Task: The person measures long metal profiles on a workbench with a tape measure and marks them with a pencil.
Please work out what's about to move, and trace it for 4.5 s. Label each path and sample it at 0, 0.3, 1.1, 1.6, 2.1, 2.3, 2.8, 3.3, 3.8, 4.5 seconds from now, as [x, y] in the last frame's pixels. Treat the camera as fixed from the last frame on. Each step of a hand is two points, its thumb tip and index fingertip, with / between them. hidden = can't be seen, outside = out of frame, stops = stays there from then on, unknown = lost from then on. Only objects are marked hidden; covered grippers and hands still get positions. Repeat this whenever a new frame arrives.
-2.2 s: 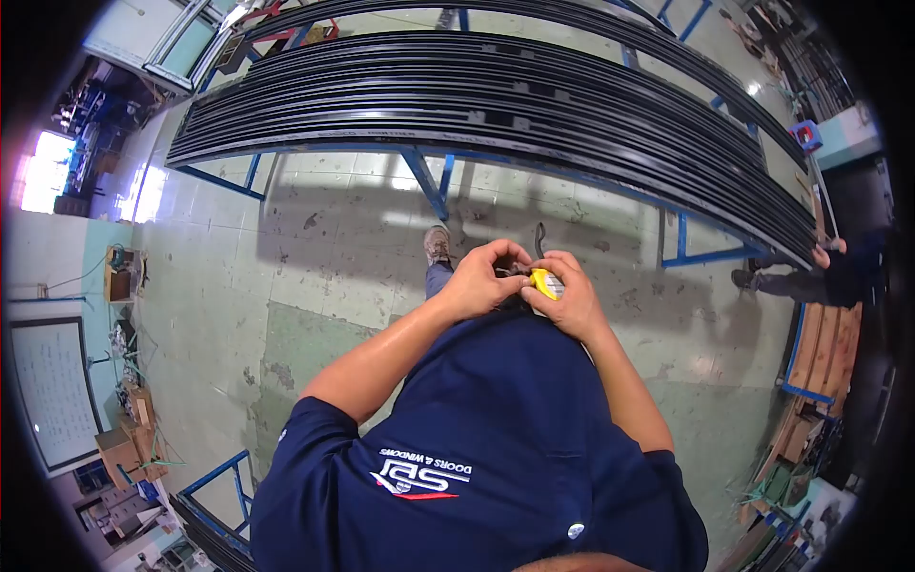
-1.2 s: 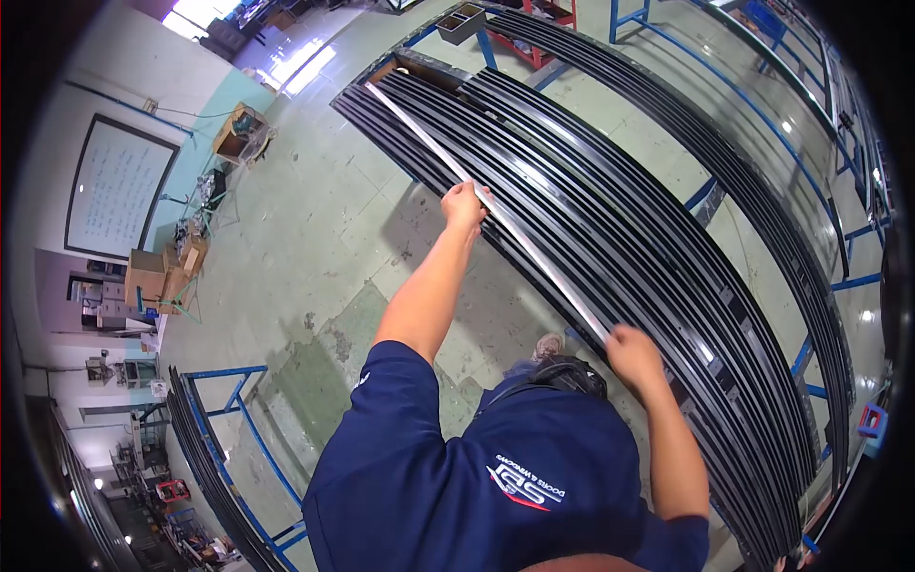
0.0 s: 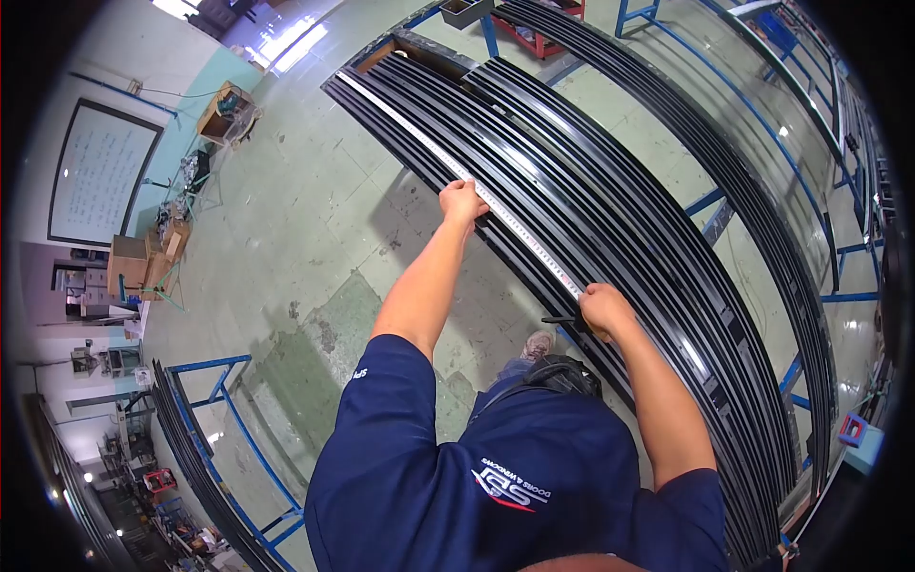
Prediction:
yellow tape measure: [585, 297] [584, 297] [582, 297] [582, 296] [607, 330] [670, 397] [683, 428] [662, 423] [679, 426] [680, 424]
left hand: [471, 178]/[473, 182] [469, 176]/[471, 179] [480, 197]/[460, 177] [485, 196]/[465, 182] [482, 194]/[461, 178] [486, 194]/[464, 177] [484, 192]/[461, 175] [484, 191]/[460, 175] [488, 192]/[461, 176] [492, 194]/[466, 178]
right hand: [587, 297]/[585, 299] [585, 296]/[584, 298] [586, 300]/[581, 296] [587, 298]/[584, 295] [619, 340]/[617, 339] [666, 396]/[666, 397] [678, 423]/[682, 424] unknown

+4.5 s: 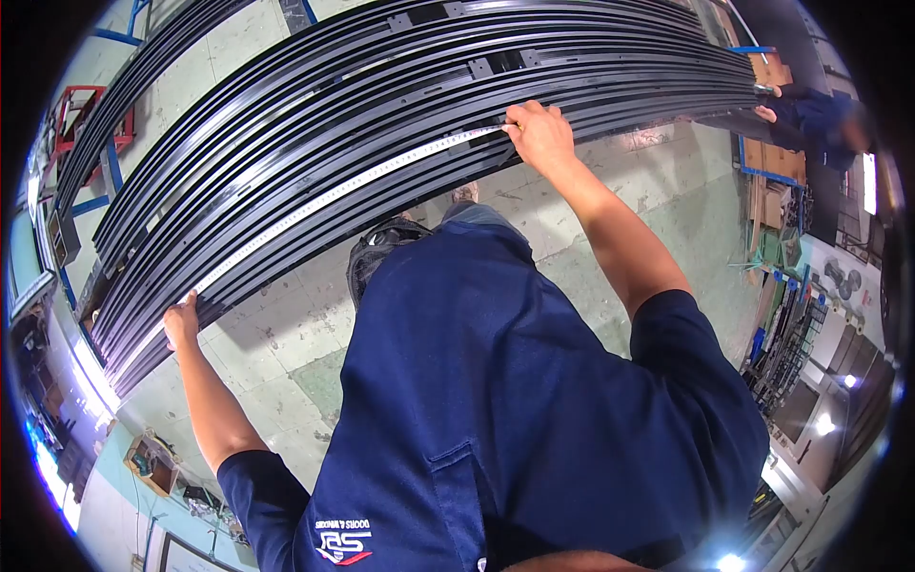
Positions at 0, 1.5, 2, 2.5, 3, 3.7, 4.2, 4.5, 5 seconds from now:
yellow tape measure: [512, 127] [386, 250] [386, 247] [388, 278] [538, 149] [570, 140] [549, 134] [484, 126] [473, 139]
left hand: [193, 289]/[181, 308] [255, 250]/[268, 227] [367, 225]/[351, 207] [359, 268]/[344, 270] [510, 148]/[486, 153] [502, 141]/[488, 143] [496, 133]/[475, 139] [499, 122]/[479, 127] [488, 129]/[467, 132]
right hand: [511, 128]/[511, 119] [351, 253]/[348, 249] [348, 206]/[356, 221] [639, 92]/[616, 97] [648, 98]/[633, 102] [707, 91]/[702, 93] [694, 90]/[689, 94] [689, 85]/[686, 91] [686, 85]/[688, 94]

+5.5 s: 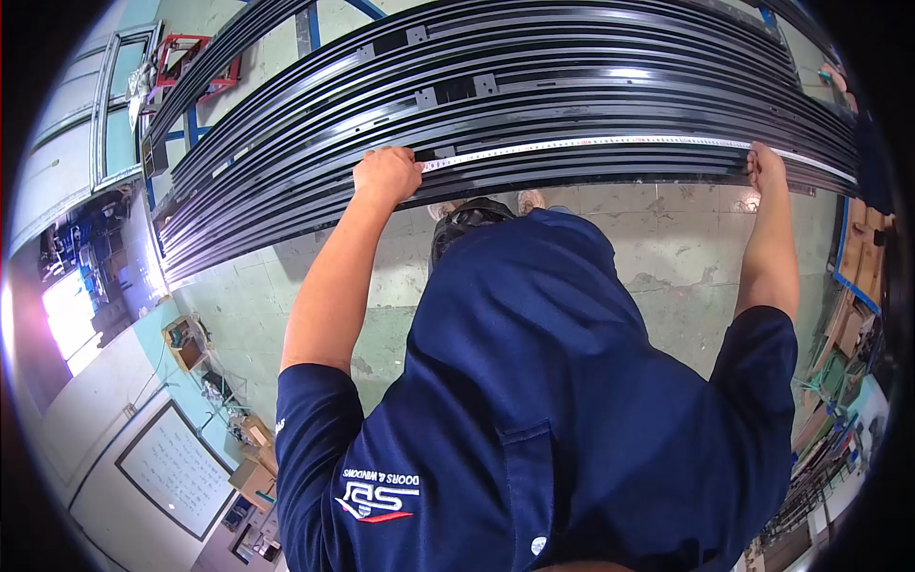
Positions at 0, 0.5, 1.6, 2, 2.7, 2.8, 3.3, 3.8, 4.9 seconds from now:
yellow tape measure: [415, 167] [403, 185] [414, 172] stops
left hand: [421, 163]/[407, 162] [415, 183]/[407, 184] [419, 166]/[408, 166] stops
right hand: [752, 141]/[752, 151] [759, 148]/[753, 159] [462, 148]/[444, 131] [460, 150]/[443, 130] [460, 150]/[444, 128] [459, 150]/[446, 128] [457, 151]/[451, 131] stops

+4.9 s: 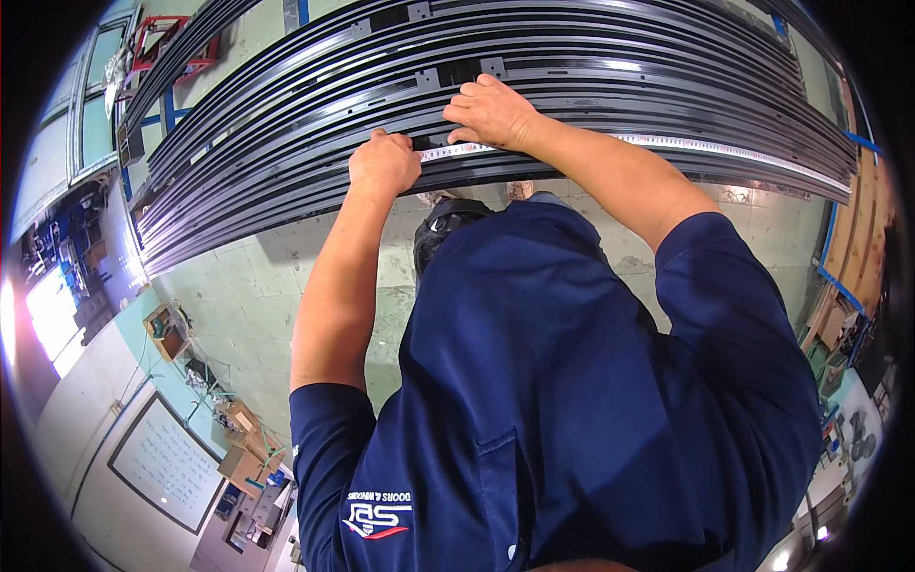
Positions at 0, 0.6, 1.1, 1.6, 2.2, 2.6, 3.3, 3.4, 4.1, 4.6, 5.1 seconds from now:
yellow tape measure: [415, 156] [414, 156] [411, 157] [414, 159] [417, 162] [406, 162] [415, 176] [425, 179] [484, 198] [468, 185] [507, 173]
left hand: [417, 154]/[405, 147] [416, 153]/[403, 147] [410, 154]/[396, 152] [410, 154]/[394, 154] [408, 156]/[395, 157] [416, 156]/[405, 153] [409, 163]/[398, 161] [412, 167]/[401, 164] [488, 199]/[485, 193] [470, 148]/[476, 153] [433, 130]/[446, 140]
right hand: [455, 137]/[457, 118] [455, 138]/[456, 117] [451, 143]/[456, 121] [481, 139]/[487, 128] [519, 162]/[529, 154] [520, 159]/[519, 147] [592, 160]/[594, 144] [606, 162]/[609, 152] [531, 193]/[527, 189] [463, 197]/[471, 131] [493, 192]/[489, 158]

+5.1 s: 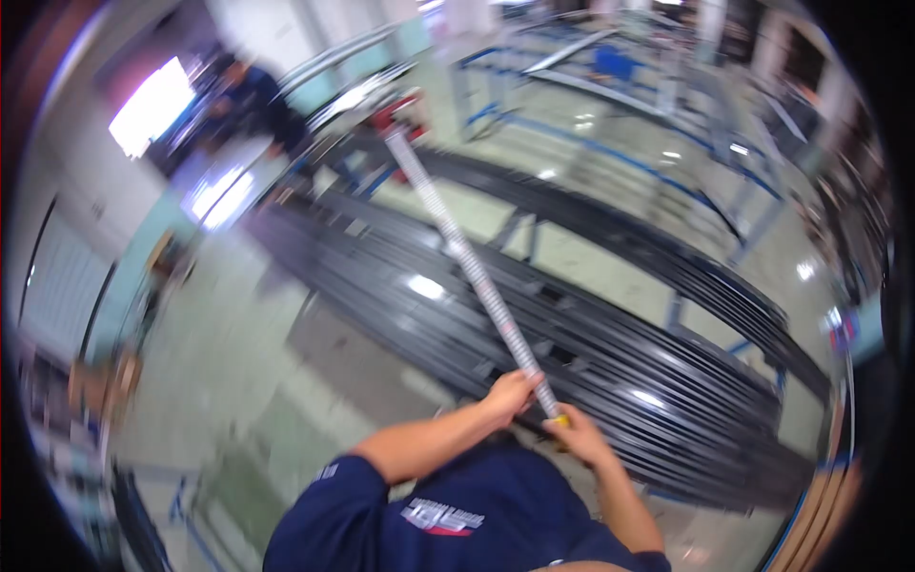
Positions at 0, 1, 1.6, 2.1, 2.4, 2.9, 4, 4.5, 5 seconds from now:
yellow tape measure: [559, 422] [553, 402] [516, 389] [528, 390] [549, 400] stops
left hand: [540, 374]/[541, 384] [331, 267]/[331, 275] [323, 271]/[325, 268] [322, 280]/[317, 285] [331, 280]/[312, 268] [334, 280]/[319, 268] stops
right hand: [547, 426]/[553, 410] [567, 414]/[577, 412] [540, 402]/[544, 410] [538, 397]/[548, 396] stops

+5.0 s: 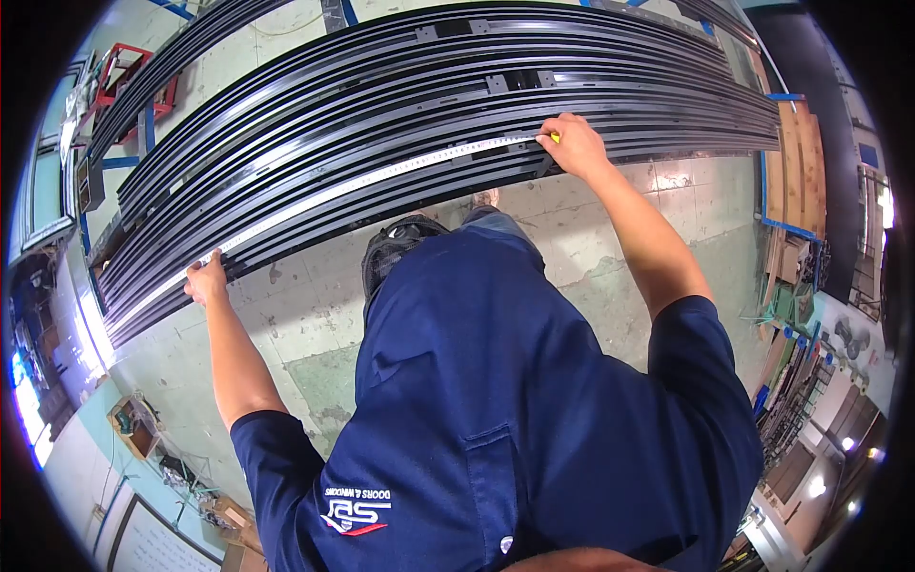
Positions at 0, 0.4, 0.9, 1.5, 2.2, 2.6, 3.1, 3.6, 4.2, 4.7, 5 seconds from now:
yellow tape measure: [553, 137] [553, 137] [561, 137] [533, 160] [505, 141] [536, 132] [556, 129] stops
left hand: [217, 250]/[196, 263] [216, 251]/[196, 264] [216, 248]/[204, 246] [211, 273]/[206, 269] [240, 238]/[226, 227] [428, 164]/[436, 135] [519, 174]/[535, 157] stops

